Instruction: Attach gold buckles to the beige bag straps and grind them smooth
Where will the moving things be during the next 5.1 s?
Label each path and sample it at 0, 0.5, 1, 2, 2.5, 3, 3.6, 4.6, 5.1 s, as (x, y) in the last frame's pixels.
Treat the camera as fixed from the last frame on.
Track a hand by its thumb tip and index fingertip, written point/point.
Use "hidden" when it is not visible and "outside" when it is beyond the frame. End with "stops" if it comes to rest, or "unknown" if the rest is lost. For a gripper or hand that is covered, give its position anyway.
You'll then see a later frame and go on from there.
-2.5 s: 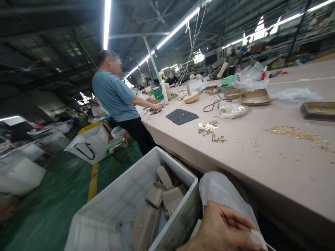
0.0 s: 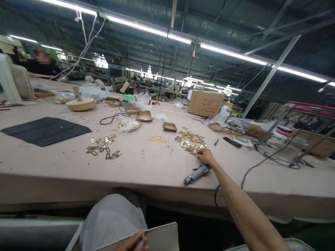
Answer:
gold buckle plate: hidden (184, 158) (180, 162) (135, 245) (134, 250) (135, 249) (136, 248) (136, 231) (141, 231)
right hand: (194, 152)/(198, 154) (186, 159)/(187, 159) (183, 164)/(179, 163) (136, 239)/(138, 227) (134, 244)/(135, 238) (137, 243)/(135, 244) (138, 243)/(137, 248) (138, 236)/(135, 249) (143, 229)/(143, 241)

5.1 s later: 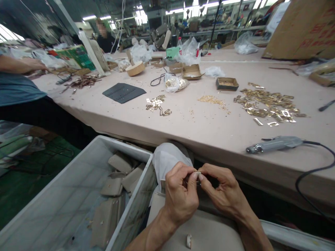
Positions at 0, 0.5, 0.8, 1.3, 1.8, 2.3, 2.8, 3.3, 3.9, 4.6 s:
beige bag with strap: (196, 229) (197, 226) (197, 232) (194, 232) (193, 231) (192, 232) (193, 232) (193, 231) (193, 234) (191, 229)
left hand: (197, 173)/(201, 178) (195, 170)/(199, 176) (201, 175)/(207, 176) (204, 174)/(209, 183) (199, 177)/(205, 176) (201, 176)/(197, 180) (205, 179)/(200, 183) (204, 177)/(202, 183) (203, 180)/(201, 183) (201, 177)/(198, 180)
right hand: (200, 175)/(200, 182) (199, 172)/(199, 179) (203, 173)/(201, 179) (200, 168)/(198, 172) (198, 169)/(197, 168) (197, 170)/(197, 169) (199, 169)/(199, 173) (198, 169)/(198, 172) (197, 170)/(199, 174) (194, 162)/(196, 164)

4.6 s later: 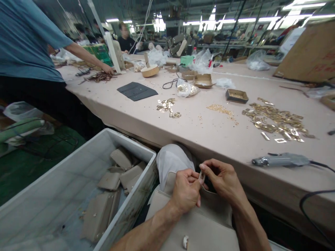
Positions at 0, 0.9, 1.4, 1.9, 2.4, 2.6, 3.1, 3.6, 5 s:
beige bag with strap: (194, 227) (185, 210) (186, 211) (187, 212) (186, 212) (187, 212) (187, 211) (189, 210) (191, 220)
gold buckle plate: (202, 176) (195, 171) (194, 172) (195, 172) (195, 171) (196, 171) (196, 170) (198, 167) (200, 171)
thin gold buckle backing frame: hidden hidden hidden (174, 117) (176, 118) (176, 118) (180, 117) (206, 169) (202, 173)
left hand: (206, 179)/(203, 181) (199, 172)/(194, 175) (197, 172)/(192, 175) (197, 173)/(193, 175) (199, 171)/(195, 175) (200, 171)/(196, 175) (199, 171)/(195, 175) (201, 167)/(200, 174) (201, 173)/(208, 176)
right hand: (202, 163)/(203, 167) (169, 116)/(170, 114) (173, 117)/(176, 115) (178, 117)/(176, 117) (180, 119)/(180, 118) (179, 120)/(179, 120) (183, 115)/(183, 117) (208, 167)/(207, 166) (206, 169)/(203, 168)

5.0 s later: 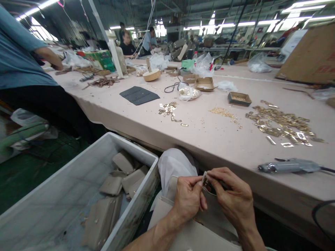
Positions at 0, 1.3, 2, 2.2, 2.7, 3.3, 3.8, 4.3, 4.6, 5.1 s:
beige bag with strap: (196, 232) (196, 237) (198, 242) (200, 244) (199, 240) (196, 240) (195, 240) (200, 226) (204, 220) (203, 218)
gold buckle plate: (205, 178) (206, 183) (207, 189) (209, 189) (207, 188) (208, 184) (207, 187) (205, 179) stops
thin gold buckle backing frame: (207, 181) (207, 184) (207, 189) (209, 190) (207, 189) (208, 185) (207, 188) (205, 180) stops
gray corded rotary tool: (289, 166) (289, 166) (289, 166) (289, 166) (289, 166) (289, 166) (289, 166) (289, 166) (281, 166) (285, 162)
left hand: (205, 181)/(213, 183) (208, 183)/(214, 190) (208, 190)/(214, 196) (210, 193)/(215, 198) (208, 190)/(213, 194) (211, 185)/(216, 196) (210, 187)/(215, 201) (209, 181)/(211, 194) stops
right hand: (211, 177)/(208, 176) (208, 178)/(207, 176) (211, 180)/(210, 177) (212, 187)/(209, 181) (209, 180)/(204, 178) (210, 181)/(206, 176) (208, 183)/(205, 180) (235, 170)/(234, 162) (282, 153)/(293, 157) (282, 152)/(293, 158)

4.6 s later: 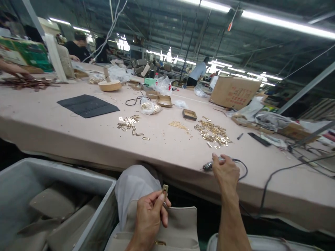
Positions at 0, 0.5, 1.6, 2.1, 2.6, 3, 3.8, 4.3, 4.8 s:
beige bag with strap: (165, 237) (164, 235) (162, 214) (163, 211) (163, 212) (163, 213) (159, 217) outside outside
gold buckle plate: (165, 190) (165, 192) (161, 185) (160, 184) (160, 184) (161, 184) (161, 183) (163, 187) (164, 187)
thin gold buckle backing frame: (165, 190) (165, 193) (161, 186) (160, 184) (160, 185) (161, 185) (161, 183) (163, 187) (164, 187)
gray corded rotary tool: (216, 164) (218, 160) (185, 137) (183, 137) (183, 137) (182, 136) (185, 137) (196, 151) (191, 158)
left hand: (167, 191)/(170, 203) (168, 192)/(171, 205) (162, 185)/(166, 193) (161, 183)/(165, 192) (161, 184)/(166, 193) (161, 184)/(166, 196) (162, 182)/(167, 195) (164, 187)/(169, 195) (165, 188)/(170, 197)
right hand: (214, 155)/(221, 156) (215, 154)/(220, 157) (184, 128)/(186, 133) (182, 130)/(185, 132) (182, 130)/(184, 132) (181, 129)/(184, 132) (183, 130)/(186, 132) (191, 142)/(194, 143) (183, 149)/(188, 151)

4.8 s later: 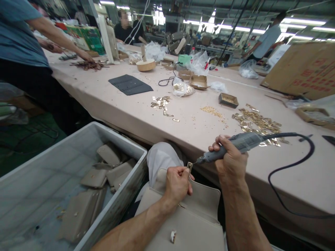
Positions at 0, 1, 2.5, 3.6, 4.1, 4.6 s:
beige bag with strap: (181, 222) (179, 223) (178, 226) (178, 208) (180, 200) (182, 193)
gray corded rotary tool: (232, 147) (231, 150) (226, 154) (243, 129) (225, 121) (221, 123)
right hand: (220, 135)/(225, 139) (214, 137)/(221, 140) (201, 143)/(209, 145) (239, 119)/(244, 121) (225, 112)/(228, 116) (220, 113)/(224, 119)

